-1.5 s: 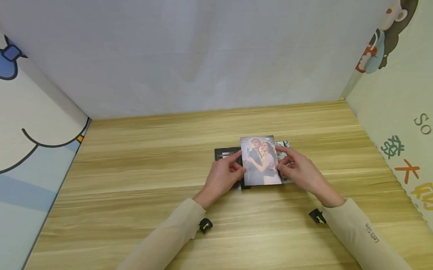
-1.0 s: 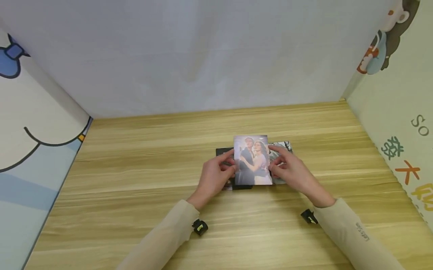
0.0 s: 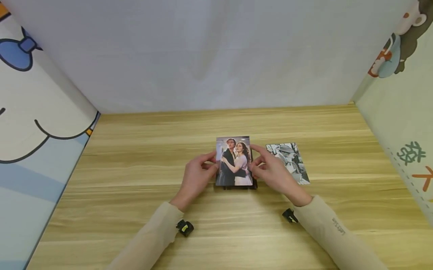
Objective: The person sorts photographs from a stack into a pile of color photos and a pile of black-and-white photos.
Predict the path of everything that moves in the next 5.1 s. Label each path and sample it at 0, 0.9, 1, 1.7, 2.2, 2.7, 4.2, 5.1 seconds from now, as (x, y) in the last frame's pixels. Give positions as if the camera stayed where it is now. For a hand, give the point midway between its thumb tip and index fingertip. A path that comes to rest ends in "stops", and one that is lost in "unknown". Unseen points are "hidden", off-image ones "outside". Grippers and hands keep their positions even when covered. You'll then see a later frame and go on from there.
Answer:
color photo of an embracing couple: (234, 160) (216, 164) (214, 165) (202, 167) (196, 167) stops
left hand: (215, 158) (198, 161) (197, 161) (185, 163) (180, 164) (179, 165) (179, 162) (211, 160)
right hand: (246, 155) (228, 157) (227, 157) (213, 158) (208, 158) (206, 159) (209, 157) (247, 156)

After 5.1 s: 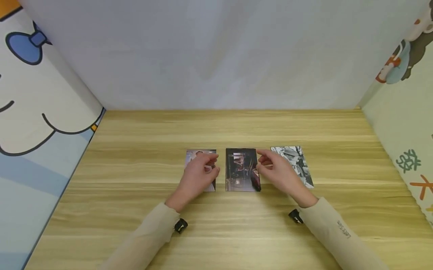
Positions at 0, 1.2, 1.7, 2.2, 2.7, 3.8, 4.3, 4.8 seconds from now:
dark color photo of a vintage car: (242, 170) (242, 170) (242, 169) (244, 167) (244, 167) (242, 166) (239, 166) (232, 166)
left hand: (216, 160) (224, 165) (224, 163) (223, 161) (224, 159) (223, 161) (219, 161) (214, 162)

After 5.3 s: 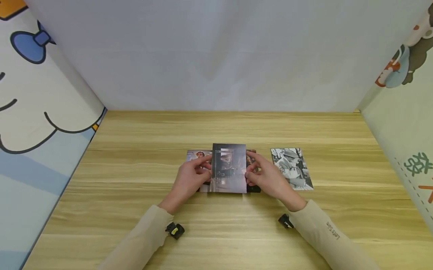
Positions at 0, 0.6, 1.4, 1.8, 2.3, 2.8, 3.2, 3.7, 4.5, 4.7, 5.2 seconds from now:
dark color photo of a vintage car: (229, 168) (222, 168) (213, 169) (210, 169) (207, 168) (203, 167) (202, 168) stops
left hand: (209, 163) (205, 163) (195, 163) (192, 163) (188, 163) (185, 162) stops
right hand: (242, 161) (236, 161) (227, 161) (223, 160) (220, 160) (216, 158) (214, 158) (214, 158) stops

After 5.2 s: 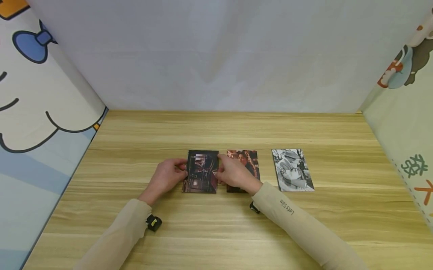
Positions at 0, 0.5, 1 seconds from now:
left hand: (185, 165) (185, 164) (199, 159)
right hand: (214, 162) (215, 161) (228, 156)

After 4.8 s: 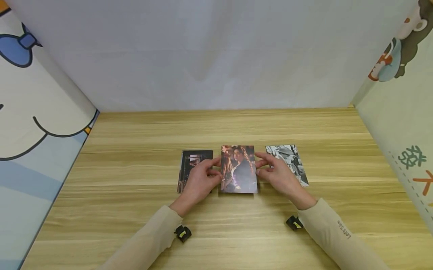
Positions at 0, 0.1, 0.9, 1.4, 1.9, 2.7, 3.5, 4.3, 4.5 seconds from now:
color photo of a woman in a dark dress: (239, 169) (239, 169) (233, 169) (228, 167) (222, 167) (212, 167) (204, 167) (198, 167) (197, 167)
left hand: (218, 166) (218, 166) (213, 165) (208, 165) (203, 165) (193, 165) (185, 164) (180, 164) (179, 164)
right hand: (251, 161) (251, 161) (247, 161) (242, 161) (237, 160) (227, 160) (219, 160) (214, 160) (212, 160)

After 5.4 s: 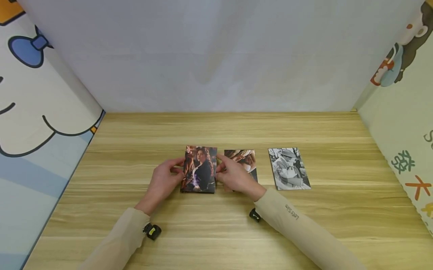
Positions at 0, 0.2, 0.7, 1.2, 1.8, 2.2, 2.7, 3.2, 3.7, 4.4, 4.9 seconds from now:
left hand: (182, 165) (182, 165) (182, 165) (182, 166) (184, 163) (195, 159) (212, 163) (221, 166) (223, 167) stops
right hand: (213, 162) (213, 162) (212, 162) (212, 161) (215, 159) (225, 157) (242, 158) (250, 161) stops

